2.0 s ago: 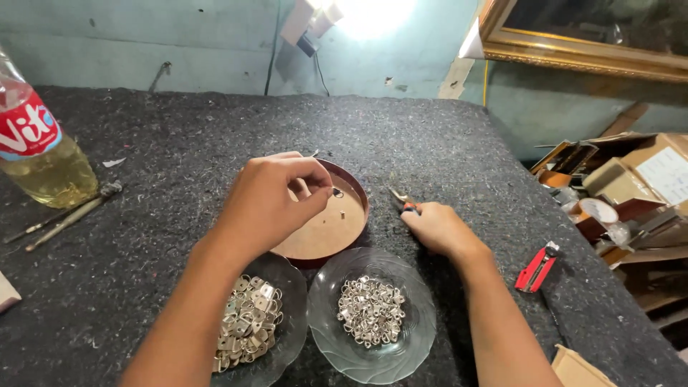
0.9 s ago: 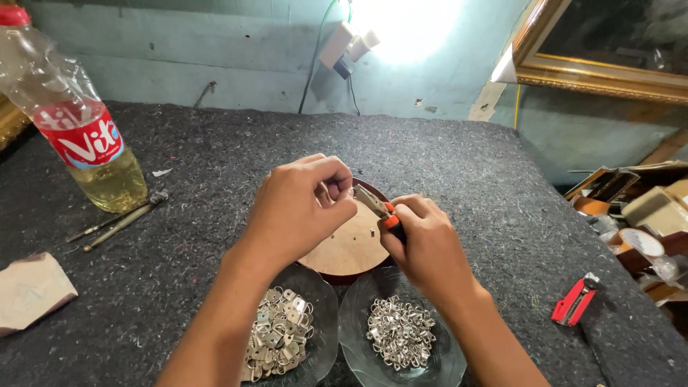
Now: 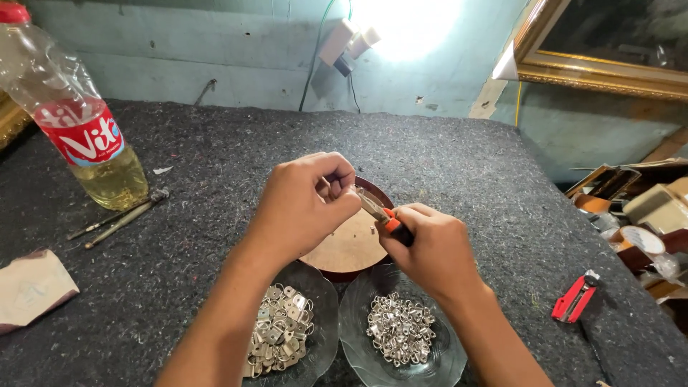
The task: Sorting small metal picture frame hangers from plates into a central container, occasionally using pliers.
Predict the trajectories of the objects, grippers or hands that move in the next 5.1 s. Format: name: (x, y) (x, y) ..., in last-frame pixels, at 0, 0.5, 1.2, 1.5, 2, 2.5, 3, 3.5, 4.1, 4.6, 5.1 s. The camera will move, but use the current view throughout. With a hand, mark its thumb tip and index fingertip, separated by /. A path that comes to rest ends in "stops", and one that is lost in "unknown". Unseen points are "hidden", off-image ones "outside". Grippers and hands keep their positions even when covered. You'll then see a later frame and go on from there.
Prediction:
orange and black pliers: (391, 223) (393, 226) (447, 225) (447, 234) (453, 235) (453, 235) (451, 235) (452, 235) (454, 237) (453, 237) (487, 265)
small metal frame hanger: (358, 190) (358, 191) (381, 216) (420, 297) hidden hidden hidden hidden hidden hidden hidden
small metal frame hanger: hidden hidden hidden hidden hidden hidden hidden hidden (338, 202) (339, 204) (404, 215)
left hand: (349, 194)/(347, 198) (348, 196)/(349, 200) (370, 221)/(375, 216) (412, 294)/(414, 292) (362, 232)/(361, 227) (299, 198)/(305, 196) (322, 204)/(329, 199) (331, 189)/(340, 194) (329, 181)/(343, 196) (329, 199)/(333, 206) (396, 216)/(397, 206)
right hand: (384, 235)/(398, 235) (380, 240)/(398, 249) (444, 237)/(455, 241) (445, 247)/(450, 249) (445, 244)/(452, 248) (447, 240)/(452, 247) (446, 240)/(452, 246) (448, 240)/(452, 245) (447, 241)/(456, 246) (447, 243)/(457, 247) (411, 211)/(400, 214)

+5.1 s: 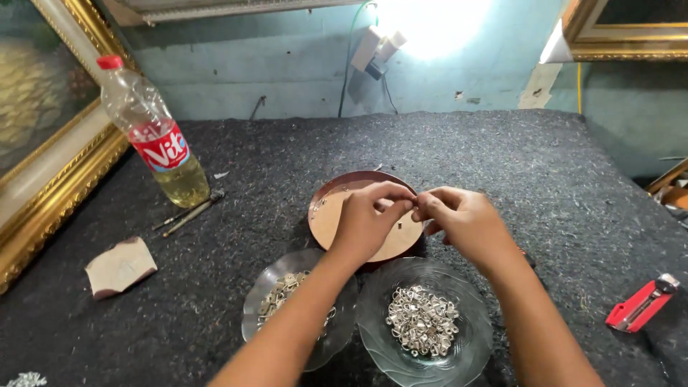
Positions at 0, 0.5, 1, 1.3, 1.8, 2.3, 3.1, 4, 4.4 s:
small metal frame hanger: (416, 202) (409, 207) (399, 204) (399, 200) (397, 191) (391, 190) (394, 196) (399, 183) (401, 188)
left hand: (413, 205)/(414, 195) (400, 210)/(401, 194) (391, 212)/(392, 194) (388, 208)/(388, 191) (389, 196)/(380, 185) (388, 196)/(382, 182) (387, 200)/(390, 193) (396, 191)/(400, 188) (401, 204)/(401, 172)
right hand: (420, 196)/(414, 201) (413, 202)/(413, 198) (407, 201)/(412, 192) (402, 201)/(408, 191) (409, 187)/(414, 179) (396, 195)/(405, 191) (402, 196)/(407, 188) (405, 196)/(407, 184) (409, 195)/(411, 189)

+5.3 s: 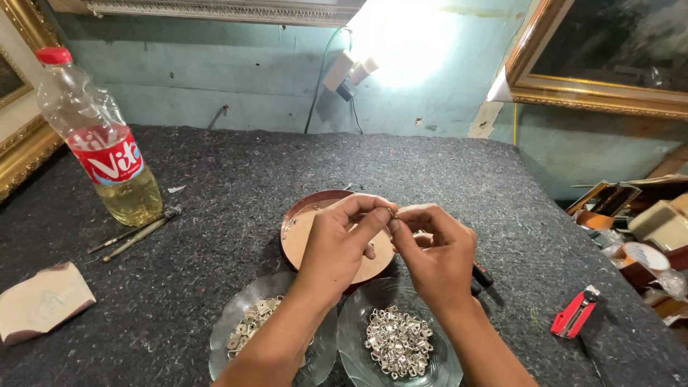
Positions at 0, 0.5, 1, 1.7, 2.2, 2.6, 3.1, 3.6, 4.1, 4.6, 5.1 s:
orange and black pliers: (480, 275) (440, 245) (435, 237) (376, 243) (379, 247) (377, 245) (379, 255) (447, 236) (444, 246) stops
small metal frame hanger: (392, 216) (351, 194) (367, 220) (336, 188) (344, 192) (339, 191) (335, 186) (367, 224) (417, 309) hidden hidden
left hand: (389, 213)/(392, 209) (349, 195)/(347, 196) (360, 222)/(372, 209) (330, 186)/(338, 183) (339, 189)/(351, 191) (331, 188)/(343, 189) (324, 185)/(331, 184) (361, 220)/(362, 211) (410, 309)/(416, 307) (302, 199)/(307, 196) (286, 219)/(305, 219)
right hand: (393, 220)/(396, 217) (434, 232)/(436, 228) (434, 244)/(443, 265) (395, 239)/(358, 257) (396, 239)/(367, 267) (388, 237)/(387, 264) (395, 252)/(366, 275) (446, 246)/(453, 251) (438, 259)/(448, 256) (436, 258)/(450, 255) (431, 260)/(451, 258)

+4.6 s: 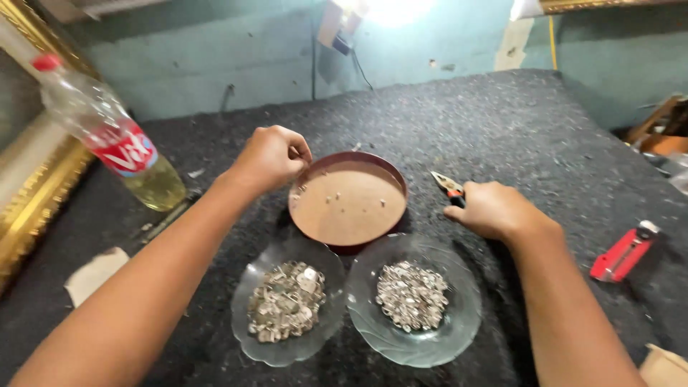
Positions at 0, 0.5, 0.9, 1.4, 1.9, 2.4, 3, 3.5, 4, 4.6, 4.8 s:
orange and black pliers: (456, 193) (460, 195) (460, 196) (459, 196) (454, 194) (444, 198) (422, 207) stops
small metal frame hanger: hidden hidden hidden hidden hidden (372, 173) (370, 183) (370, 173) (369, 182) (360, 191) (360, 189)
left hand: (303, 165)/(308, 162) (294, 188)/(314, 185) (288, 200)/(309, 182) (316, 176)/(324, 177) (317, 175)/(316, 172) (365, 174)/(370, 167) (357, 185)/(359, 170) (356, 181)/(351, 150) (352, 181)/(357, 162) (349, 186)/(348, 165) (351, 176)/(350, 168)
right hand: (448, 209)/(467, 205) (443, 212)/(468, 208) (444, 212)/(469, 206) (444, 212)/(467, 205) (442, 209)/(467, 201) (396, 167)/(395, 160) (374, 177)/(375, 176) (380, 169)/(374, 178) (374, 177)/(367, 191) (365, 181)/(363, 200) (363, 182)/(366, 198)

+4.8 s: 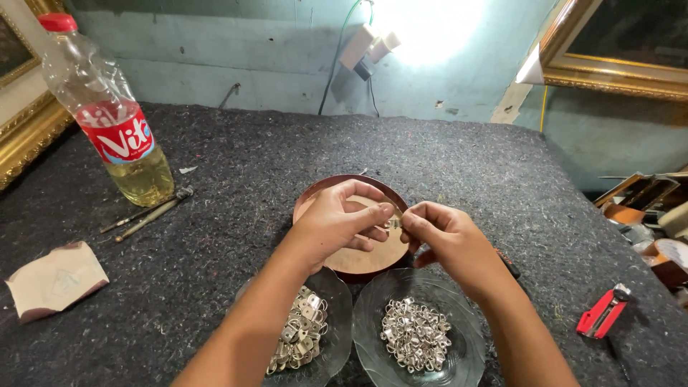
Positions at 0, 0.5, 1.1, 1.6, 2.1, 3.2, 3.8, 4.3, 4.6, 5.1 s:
small metal frame hanger: (394, 223) (394, 218) (388, 211) (403, 213) (408, 212) (405, 211) (397, 219) (397, 223) (395, 224) (403, 222)
left hand: (392, 210)/(384, 199) (384, 217)/(385, 217) (387, 208)/(383, 218) (398, 217)/(394, 221) (400, 212)/(398, 217) (399, 216)/(401, 207) (388, 215)/(387, 220) (388, 220)/(389, 226) (390, 217)/(392, 230) (399, 219)/(398, 225)
right hand: (400, 216)/(397, 232) (400, 219)/(396, 226) (408, 212)/(396, 208) (403, 210)/(390, 225) (411, 207)/(404, 226) (409, 211)/(411, 217) (406, 227)/(400, 213) (398, 229)/(401, 218) (399, 233)/(397, 226) (408, 227)/(409, 227)

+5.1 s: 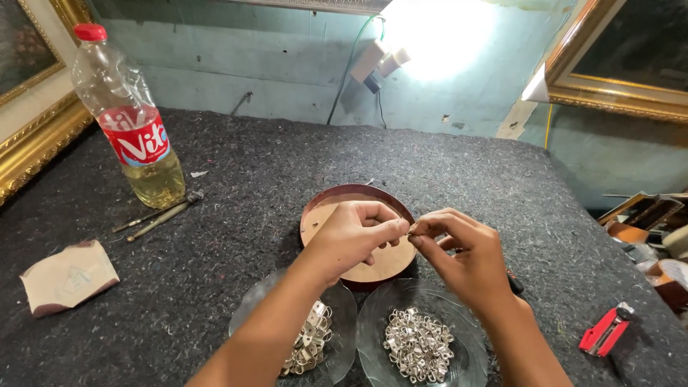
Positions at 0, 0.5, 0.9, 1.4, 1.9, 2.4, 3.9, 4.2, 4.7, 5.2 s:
orange and black pliers: (514, 283) (514, 283) (514, 283) (514, 283) (514, 283) (514, 283) (382, 241) (379, 249) (395, 242) (400, 243)
small metal frame hanger: (410, 231) (402, 233) (404, 230) (409, 224) (413, 223) (404, 223) (363, 180) (362, 177) (368, 180) (370, 178)
left hand: (406, 228)/(404, 234) (395, 231)/(397, 228) (397, 226)/(401, 226) (401, 227)/(407, 223) (405, 226)/(409, 219) (399, 224)/(403, 222) (352, 181)/(361, 176) (349, 171)/(353, 172) (355, 177)/(362, 176) (352, 176)/(364, 175)
right hand: (415, 236)/(415, 236) (402, 237)/(405, 232) (402, 237)/(404, 226) (409, 230)/(411, 225) (411, 230)/(412, 226) (408, 230)/(405, 234) (405, 233)/(376, 252) (401, 242)/(413, 284) (411, 234)/(380, 257) (406, 232)/(417, 273)

